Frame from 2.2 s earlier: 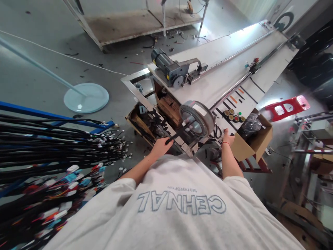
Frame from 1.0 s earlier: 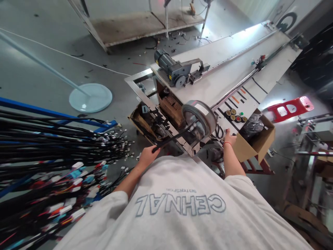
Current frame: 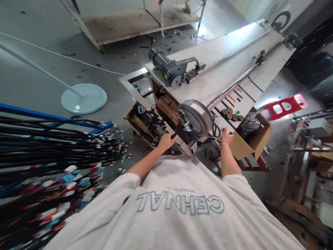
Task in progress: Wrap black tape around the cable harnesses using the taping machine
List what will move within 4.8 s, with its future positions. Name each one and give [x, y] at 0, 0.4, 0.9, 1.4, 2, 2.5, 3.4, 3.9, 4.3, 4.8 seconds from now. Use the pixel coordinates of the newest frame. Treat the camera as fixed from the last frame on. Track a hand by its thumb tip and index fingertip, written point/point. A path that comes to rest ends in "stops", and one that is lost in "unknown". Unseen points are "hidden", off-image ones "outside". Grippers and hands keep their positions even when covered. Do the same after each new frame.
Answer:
black cable harness: [213, 104] [213, 104] [213, 102] [214, 104] [214, 103] [214, 104] [216, 104] [219, 102] [224, 98] [214, 103]
left hand: [177, 136]/[176, 139] [164, 145]/[163, 148] [170, 142]/[169, 146] [180, 133]/[179, 138] [161, 144]/[160, 146] [167, 141]/[166, 147] [180, 146]/[179, 145] [182, 130]/[183, 131] [180, 125]/[172, 131] [171, 141]/[164, 148]
right hand: [226, 127]/[229, 134] [226, 127]/[229, 133] [225, 127]/[229, 133] [225, 127]/[229, 134] [226, 127]/[229, 133] [226, 127]/[229, 133] [215, 125]/[214, 124] [201, 106]/[206, 113] [203, 103]/[200, 109] [178, 135]/[181, 141]

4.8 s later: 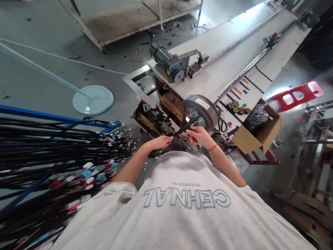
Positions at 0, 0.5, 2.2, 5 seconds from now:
left hand: [177, 137]/[171, 144] [186, 131]/[185, 139] [193, 131]/[192, 141] unknown
right hand: [183, 131]/[187, 137] [181, 143]/[184, 150] [185, 148]/[185, 150] unknown

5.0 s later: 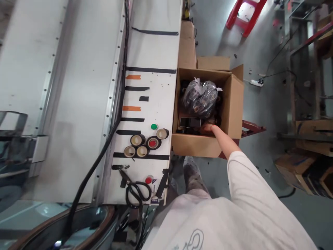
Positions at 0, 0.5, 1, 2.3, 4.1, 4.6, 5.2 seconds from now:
black tape roll: hidden hidden [183, 160] outside [114, 225] [104, 223] [96, 233]

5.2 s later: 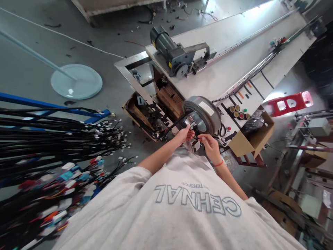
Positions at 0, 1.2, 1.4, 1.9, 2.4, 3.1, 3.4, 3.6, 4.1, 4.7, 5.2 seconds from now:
black cable harness: [229, 94] [229, 94] [229, 94] [227, 96] [227, 97] [230, 97] [225, 99] stops
left hand: [194, 125]/[193, 134] [188, 122]/[184, 125] [177, 119]/[176, 121] [178, 124]/[178, 127] [182, 139]/[182, 138] [174, 142]/[175, 147] [172, 140]/[174, 146] [173, 140]/[174, 146] [173, 141]/[173, 149] [182, 130]/[183, 137] [179, 134]/[179, 141]
right hand: [202, 138]/[199, 137] [190, 127]/[190, 130] [191, 126]/[191, 132] [188, 124]/[188, 122] [183, 121]/[184, 126] [226, 126]/[233, 128] [227, 129]/[231, 135] [228, 128]/[230, 135] stops

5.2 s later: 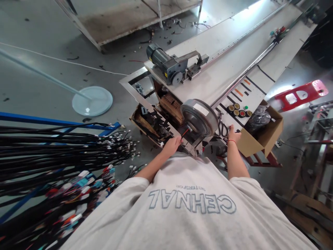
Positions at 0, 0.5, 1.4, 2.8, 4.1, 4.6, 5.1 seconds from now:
black cable harness: [221, 97] [222, 96] [222, 97] [222, 94] [223, 93] stops
black scissors: [222, 126] [222, 126] [222, 126] [222, 126] [188, 135] [217, 127] [220, 122]
left hand: [180, 137]/[181, 143] [180, 140]/[179, 144] [180, 141]/[181, 145] [195, 128]/[191, 130] [182, 119]/[180, 118] [178, 120]/[179, 119] [179, 123]/[183, 117]

